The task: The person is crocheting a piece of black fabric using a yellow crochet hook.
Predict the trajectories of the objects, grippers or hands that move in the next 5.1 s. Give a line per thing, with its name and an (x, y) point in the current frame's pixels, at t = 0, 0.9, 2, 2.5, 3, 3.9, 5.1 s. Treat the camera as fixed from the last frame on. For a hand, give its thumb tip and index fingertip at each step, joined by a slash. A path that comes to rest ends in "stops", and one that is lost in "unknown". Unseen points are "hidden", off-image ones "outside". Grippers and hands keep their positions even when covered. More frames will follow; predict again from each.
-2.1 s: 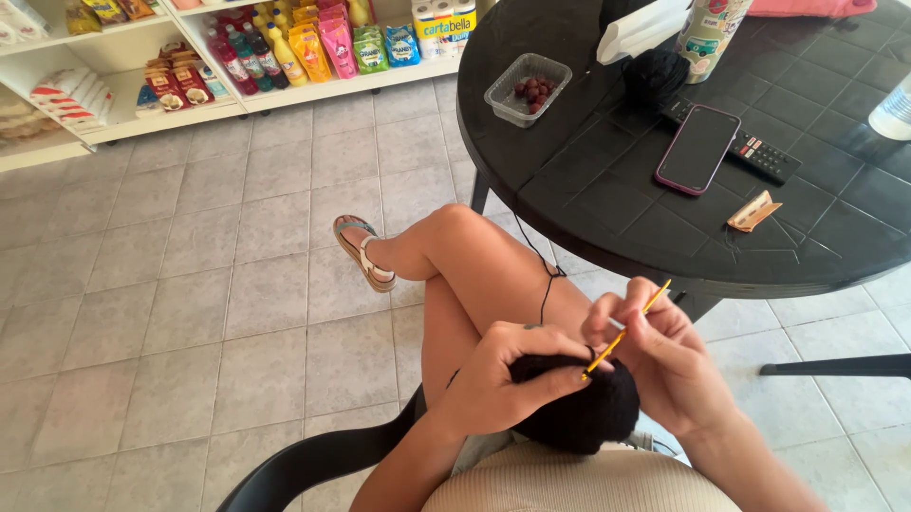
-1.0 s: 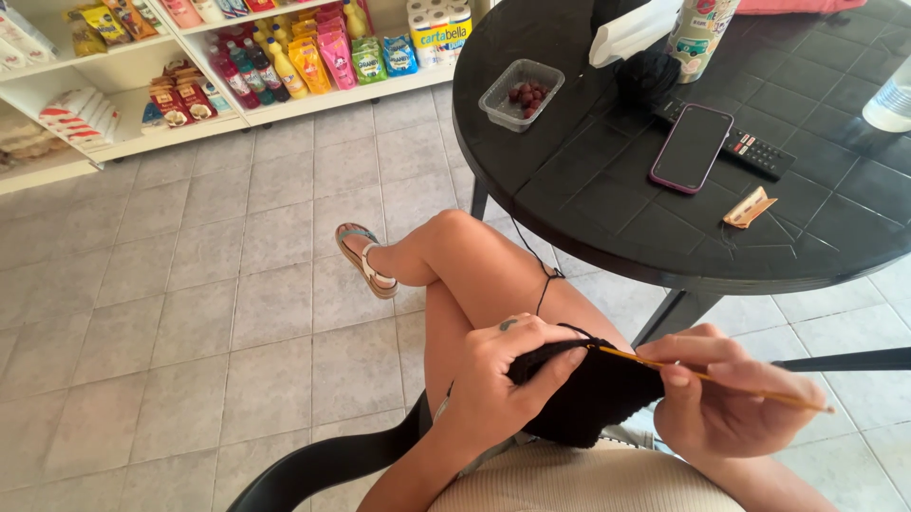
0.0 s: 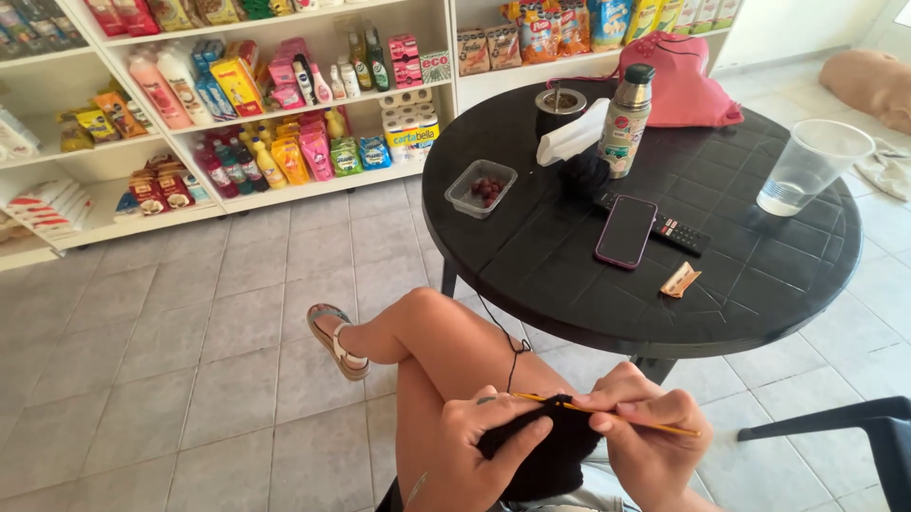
yellow crochet hook: (612, 414) (614, 399) (609, 406) (604, 396) (601, 395) (603, 376) (612, 377)
black crocheted fabric: (548, 448) (556, 451) (559, 452) (557, 451) (555, 454) (551, 446) (557, 490)
left hand: (546, 419)/(560, 401) (548, 424)/(549, 417) (560, 434)/(569, 408) (555, 432)/(564, 410) (553, 433)/(563, 418) (546, 419)/(552, 419) (551, 456)/(564, 455)
right hand: (598, 421)/(626, 422) (619, 397)/(635, 402) (608, 408)/(631, 413) (607, 394)/(622, 398) (604, 392)/(619, 394) (604, 371)/(614, 378) (613, 366)/(620, 367)

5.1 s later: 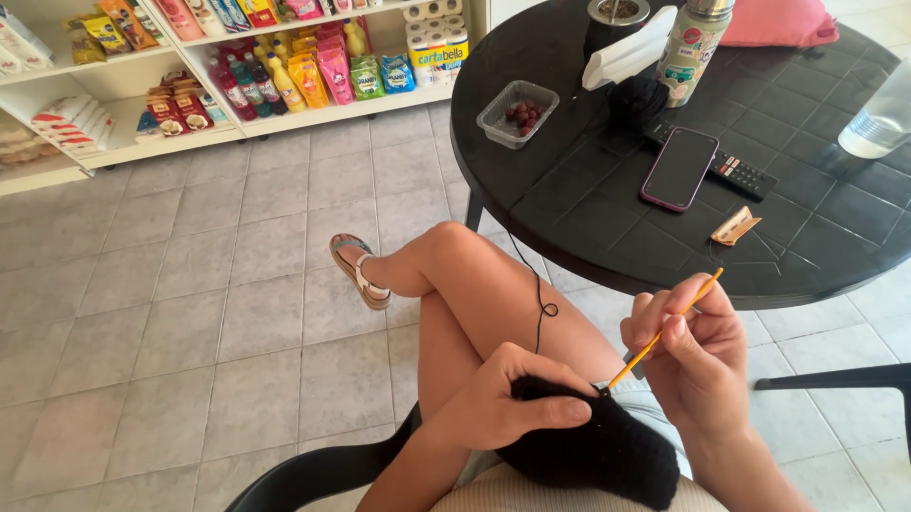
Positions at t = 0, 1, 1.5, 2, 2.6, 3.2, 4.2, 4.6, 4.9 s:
yellow crochet hook: (663, 331) (700, 351) (628, 359) (686, 355) (665, 340) (631, 371) (672, 352) (646, 359) (682, 362)
black crocheted fabric: (591, 441) (591, 405) (578, 404) (581, 390) (578, 389) (577, 395) (596, 464) (600, 427) (592, 412)
left hand: (588, 408)/(600, 407) (586, 368)/(587, 358) (586, 356)/(582, 343) (580, 367)/(582, 354) (582, 363)/(585, 353) (590, 364)/(597, 347) (597, 456)/(611, 436) (601, 415)/(604, 396) (596, 392)/(596, 376)
right hand: (667, 319)/(674, 321) (695, 346)/(726, 346) (615, 366)/(628, 379) (683, 357)/(706, 360) (676, 335)/(688, 340) (629, 375)/(649, 384) (678, 340)/(683, 340) (658, 341)/(672, 351) (689, 357)/(702, 361)

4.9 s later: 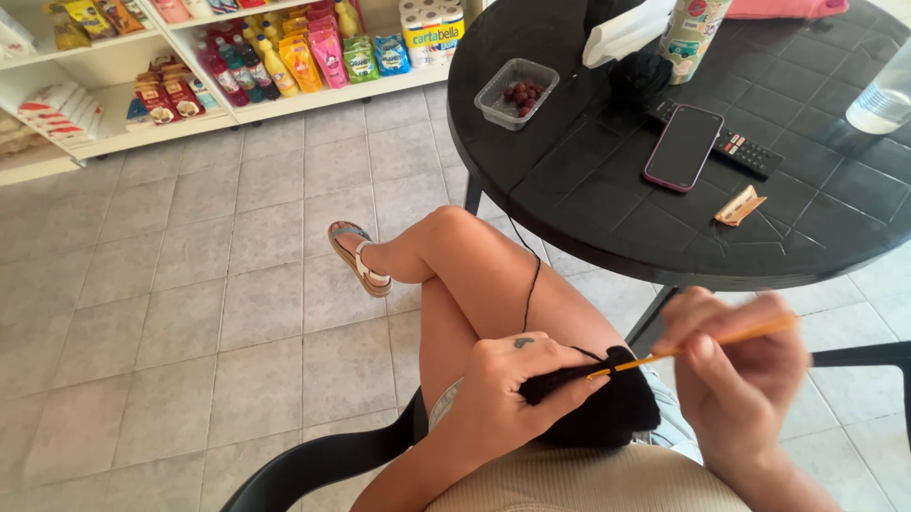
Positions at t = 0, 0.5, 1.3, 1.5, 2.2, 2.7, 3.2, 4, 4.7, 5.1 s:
yellow crochet hook: (690, 348) (684, 385) (711, 350) (686, 334) (635, 373) (688, 338) (671, 327) (676, 385) (672, 356) (710, 346)
black crocheted fabric: (598, 401) (581, 386) (579, 382) (580, 388) (588, 386) (594, 404) (590, 434) (583, 388) (588, 377) (583, 385)
left hand: (601, 380)/(601, 364) (591, 359)/(583, 349) (582, 367)/(584, 364) (588, 376)/(591, 365) (600, 360)/(599, 349) (598, 394)/(593, 390) (589, 417)/(598, 407) (585, 352)/(583, 344) (587, 361)/(596, 340) (577, 364)/(580, 372)
right hand: (698, 343)/(711, 347) (693, 389)/(732, 410) (709, 350)/(730, 348) (697, 327)/(716, 324) (628, 393)/(646, 405) (701, 337)/(714, 332) (683, 310)/(689, 310) (677, 387)/(699, 391) (667, 361)/(703, 363) (715, 342)/(736, 343)

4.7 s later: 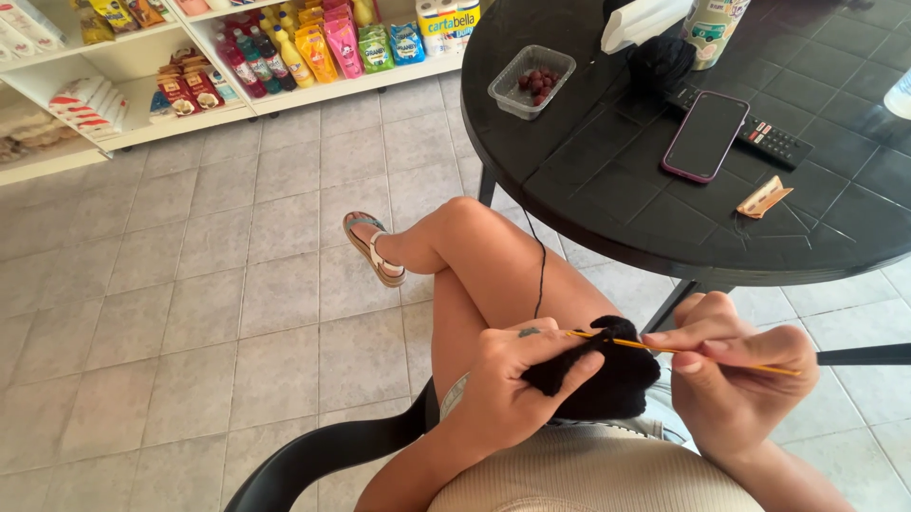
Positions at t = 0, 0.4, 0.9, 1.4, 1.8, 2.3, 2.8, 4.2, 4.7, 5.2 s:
yellow crochet hook: (686, 354) (726, 345) (687, 367) (683, 372) (710, 345) (659, 331) (667, 328) (603, 257) (634, 274) (677, 276)
black crocheted fabric: (598, 374) (592, 382) (589, 372) (594, 391) (592, 410) (590, 406) (591, 399) (569, 361) (569, 371) (578, 372)
left hand: (597, 357)/(607, 337) (587, 361)/(589, 368) (593, 338)/(580, 325) (612, 376)/(625, 351) (601, 406)/(604, 398) (600, 395)/(604, 384) (582, 349)/(583, 372) (536, 296)/(545, 314) (551, 299)/(558, 328) (547, 305)/(568, 317)
right hand: (681, 359)/(719, 362) (731, 341)/(754, 342) (698, 373)/(700, 368) (680, 384)/(721, 380) (723, 337)/(733, 340) (672, 310)/(686, 314) (648, 336)/(638, 330) (632, 286)/(599, 269) (615, 278)/(617, 285) (663, 273)/(679, 273)

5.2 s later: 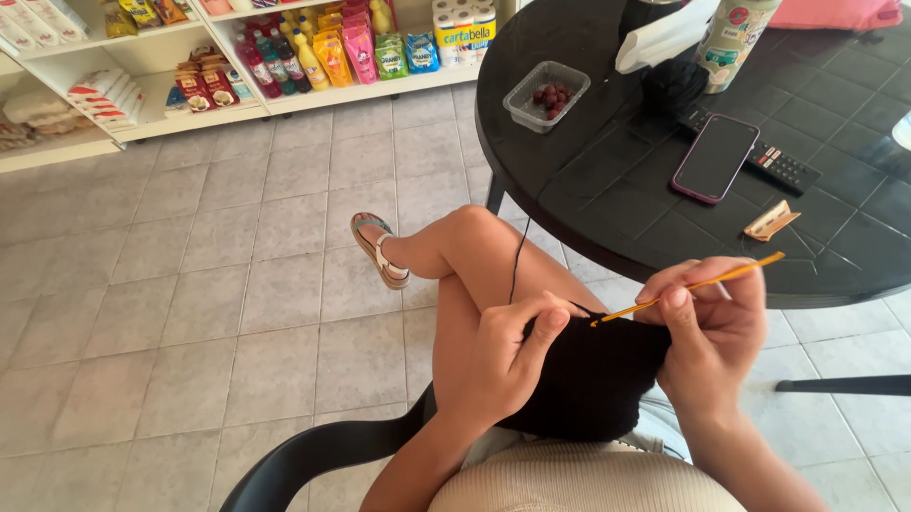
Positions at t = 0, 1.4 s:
yellow crochet hook: (688, 289) (683, 341)
left hand: (560, 309)/(578, 323) (580, 339)/(587, 325)
right hand: (674, 285)/(689, 286) (674, 342)/(701, 343)

